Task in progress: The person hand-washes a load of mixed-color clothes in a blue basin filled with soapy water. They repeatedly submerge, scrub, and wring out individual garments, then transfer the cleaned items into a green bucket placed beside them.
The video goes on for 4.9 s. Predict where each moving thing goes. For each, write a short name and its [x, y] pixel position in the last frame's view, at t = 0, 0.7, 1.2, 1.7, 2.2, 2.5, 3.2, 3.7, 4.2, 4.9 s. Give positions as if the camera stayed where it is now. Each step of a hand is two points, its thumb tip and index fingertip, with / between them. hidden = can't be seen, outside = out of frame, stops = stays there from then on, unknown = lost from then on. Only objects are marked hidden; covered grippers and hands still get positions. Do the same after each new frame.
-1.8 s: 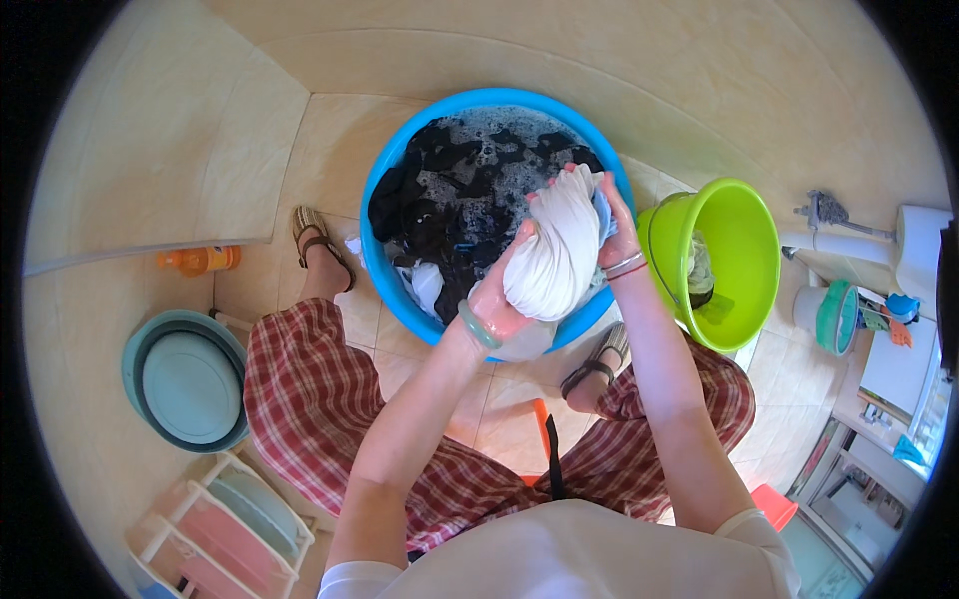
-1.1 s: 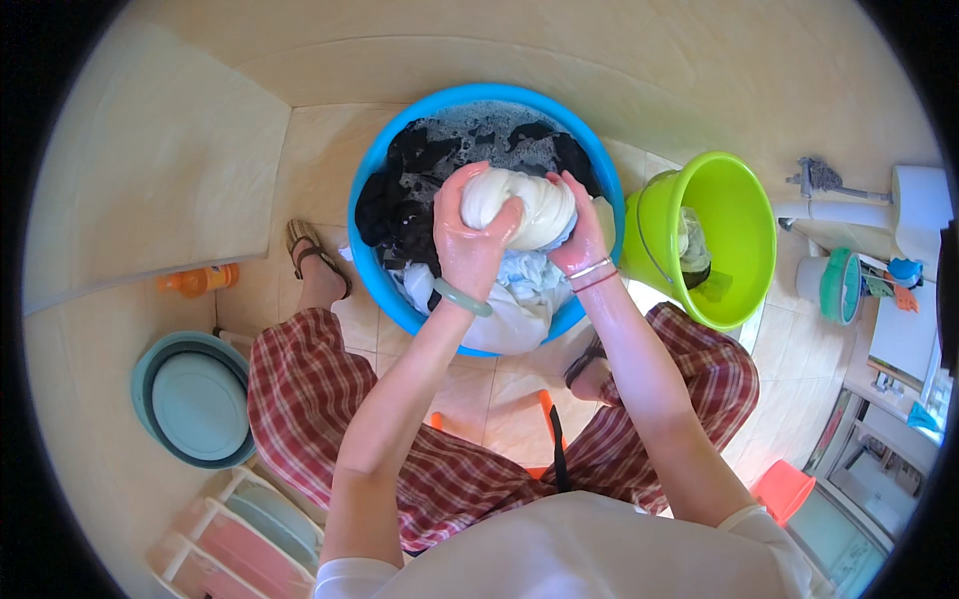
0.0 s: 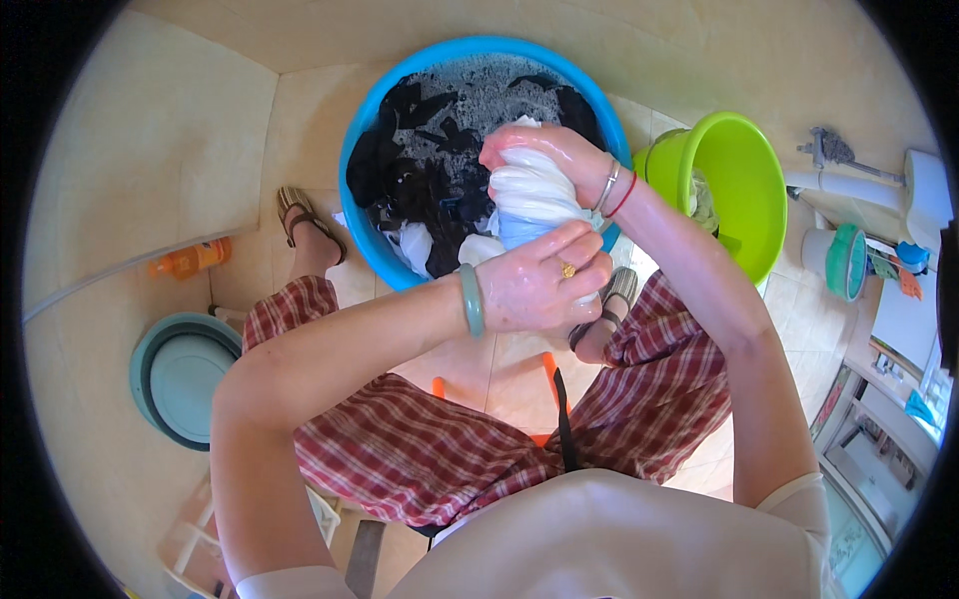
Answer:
white garment with light blue part: [533, 202] [527, 203] [525, 178] [461, 187] [471, 189] [510, 176] [730, 194] [732, 199] [697, 195] [697, 195]
pale blue patterned garment: [553, 236] [553, 236] [553, 236] [553, 236] [553, 236] [553, 236] [553, 236] [553, 236] [553, 236] [541, 202]
left hand: [568, 304]/[584, 293] [558, 276]/[561, 268] [489, 185]/[491, 167] [349, 133]/[400, 131] [442, 162]/[434, 103] [462, 193]/[503, 151] [774, 208]/[766, 166] [758, 190]/[747, 168] [708, 185]/[703, 163] [474, 207]/[476, 177]
right hand: [498, 137]/[486, 154] [493, 147]/[491, 169] [567, 124]/[551, 127] [556, 221]/[545, 180] [562, 194]/[532, 191] [632, 187]/[643, 158] [821, 212]/[811, 198] [804, 214]/[798, 215] [758, 173]/[751, 167] [572, 199]/[584, 180]

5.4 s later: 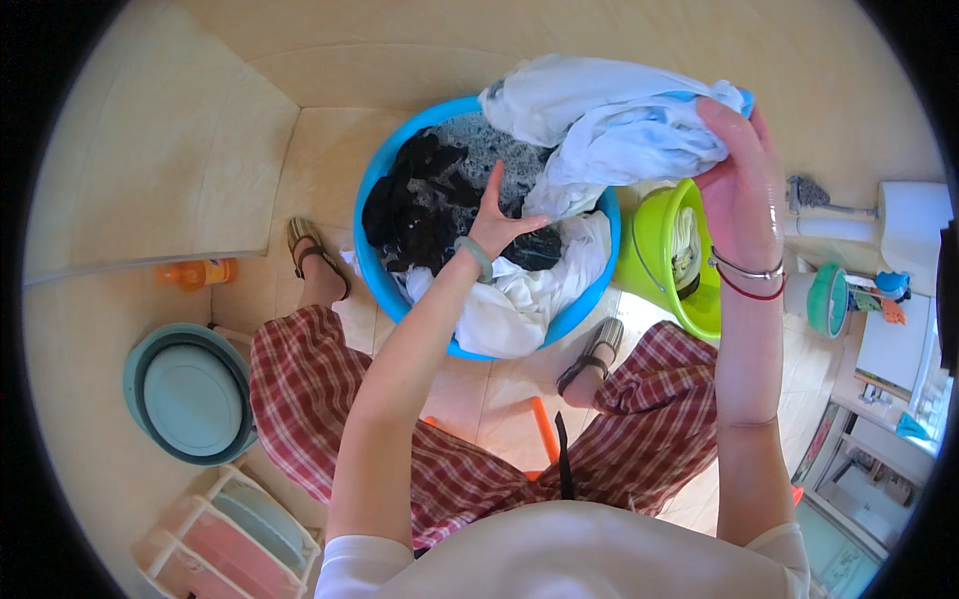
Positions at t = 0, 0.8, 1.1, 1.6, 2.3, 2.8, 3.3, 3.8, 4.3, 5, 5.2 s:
pale blue patterned garment: [617, 132] [489, 162] [513, 180] [494, 172] [475, 206] [515, 189] [541, 123] [481, 166] [477, 179] [494, 170] [496, 167]
left hand: [544, 224]/[503, 164] [478, 208]/[465, 171] [501, 205]/[498, 194] [466, 164]/[490, 168] [486, 199]/[506, 195] [513, 229]/[485, 212] [509, 184]/[512, 162] [486, 182]/[468, 175] [482, 201]/[474, 188] [497, 171]/[519, 168] [498, 171]/[518, 170]
right hand: [708, 105]/[699, 93] [491, 201]/[494, 170] [519, 221]/[525, 221] [504, 201]/[491, 173] [475, 217]/[482, 215] [569, 161]/[571, 169] [639, 69]/[600, 72] [507, 197]/[508, 165] [504, 198]/[504, 180] [476, 255]/[483, 199] [470, 231]/[471, 196]

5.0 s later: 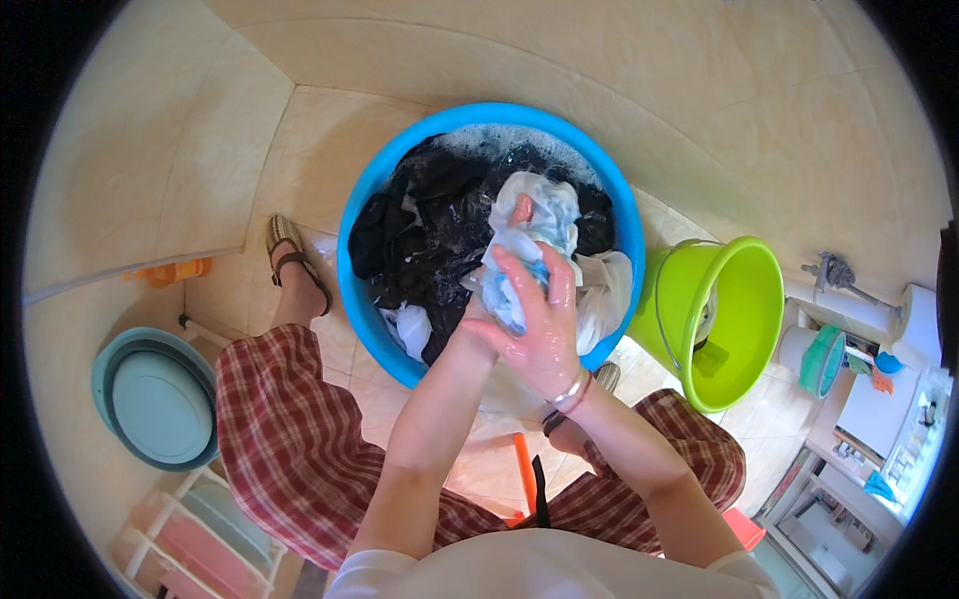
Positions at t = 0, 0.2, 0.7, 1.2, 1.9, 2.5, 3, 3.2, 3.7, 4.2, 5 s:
pale blue patterned garment: [527, 240] [529, 233] [518, 258] [506, 227] [510, 223] [534, 247] [520, 235] [513, 220] [511, 247] [517, 215] [514, 256]
left hand: [519, 208]/[546, 208] [521, 208]/[545, 212] [496, 226]/[508, 227] [507, 225]/[485, 199] [508, 201]/[517, 201] [497, 206]/[521, 228] [499, 207]/[491, 198] [509, 209]/[500, 191] [498, 231]/[496, 218] [515, 193]/[504, 179] [498, 212]/[512, 222]
right hand: [483, 319]/[503, 259] [479, 285]/[487, 247] [529, 207]/[536, 213] [519, 228]/[527, 206] [514, 249]/[509, 243] [476, 271]/[495, 272] [558, 198]/[562, 202] [539, 217]/[550, 197] [527, 242]/[535, 229] [523, 233]/[523, 222] [501, 247]/[513, 248]

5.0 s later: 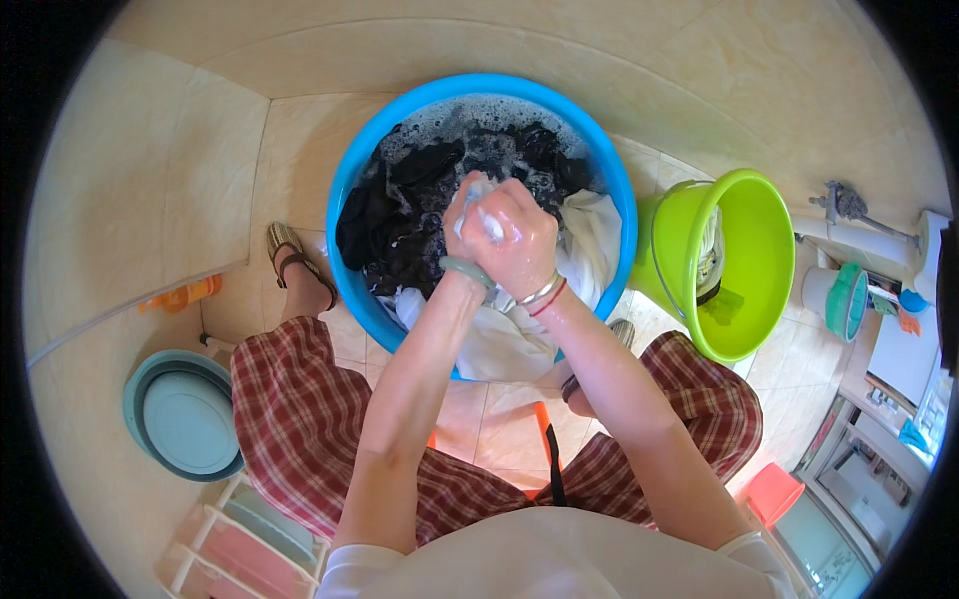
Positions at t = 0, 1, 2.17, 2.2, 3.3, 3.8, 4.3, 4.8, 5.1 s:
pale blue patterned garment: [489, 222] [509, 220] [560, 225] [560, 218] [500, 273] [488, 263] [503, 303] [489, 306] [490, 289]
left hand: [470, 181]/[485, 189] [502, 209]/[499, 186] [504, 205]/[520, 199] [502, 212]/[519, 206] [476, 248]/[523, 250] [535, 295]/[538, 282] [544, 366]/[563, 373] [528, 389]/[543, 391] [529, 366]/[544, 367]
right hand: [469, 214]/[482, 213] [498, 211]/[506, 207] [567, 285]/[579, 217] [575, 264]/[589, 198] [523, 312]/[537, 277] [556, 229]/[526, 240] [500, 268]/[468, 269] [457, 301]/[468, 320] [466, 264]/[478, 288]

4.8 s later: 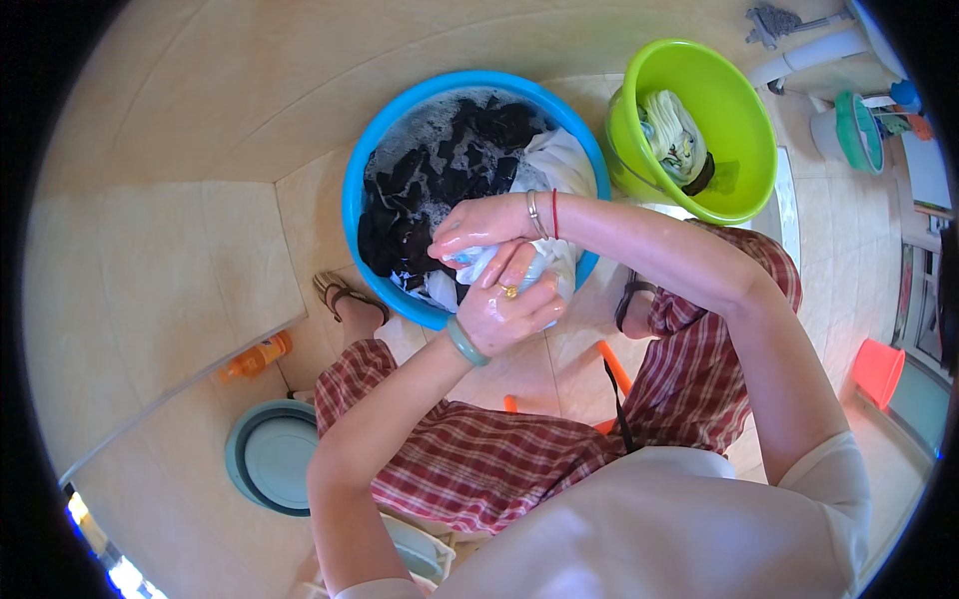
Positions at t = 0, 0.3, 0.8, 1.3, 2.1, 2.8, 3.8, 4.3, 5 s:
pale blue patterned garment: [494, 264] [493, 251] [483, 219] [622, 143] [696, 153] stops
small black garment: hidden hidden hidden hidden hidden [409, 194] [448, 176] [465, 182] [444, 178]
left hand: [535, 311]/[544, 306] [530, 293]/[541, 287] [429, 205]/[473, 209] [576, 110]/[580, 107] [646, 149]/[639, 131] [421, 223]/[387, 195] [411, 175]/[415, 173] [456, 179]/[439, 177] [430, 158]/[453, 146]
right hand: [436, 255]/[454, 269] [440, 229]/[461, 245] [498, 176]/[502, 169] [683, 84]/[680, 73] [713, 122]/[710, 113] [422, 188]/[406, 165] [465, 161]/[462, 148] [472, 180]/[468, 173] [420, 234]/[415, 209]

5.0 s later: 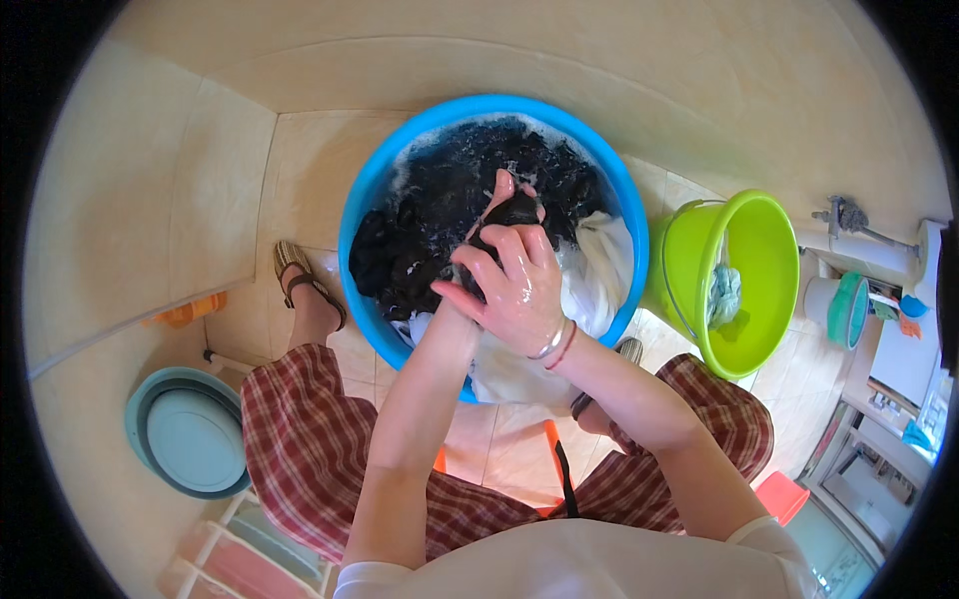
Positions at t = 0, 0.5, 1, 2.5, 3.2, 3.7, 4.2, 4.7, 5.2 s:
small black garment: [506, 228] [505, 238] [492, 221] [504, 201] [499, 222] [513, 243] [548, 268] [555, 277] [540, 268]
left hand: [492, 191]/[521, 190] [480, 202]/[492, 207] [476, 212]/[467, 198] [472, 189]/[467, 182] [490, 213]/[484, 200] [474, 196]/[502, 193] [500, 230]/[533, 232] [522, 226]/[526, 216] [517, 232]/[529, 247]
right hand: [456, 284]/[469, 258] [512, 196]/[519, 208] [499, 218]/[498, 197] [532, 174]/[530, 178] [513, 213]/[500, 188] [539, 242]/[533, 216] [579, 247]/[568, 215] [543, 282]/[564, 262] [553, 259]/[554, 259]

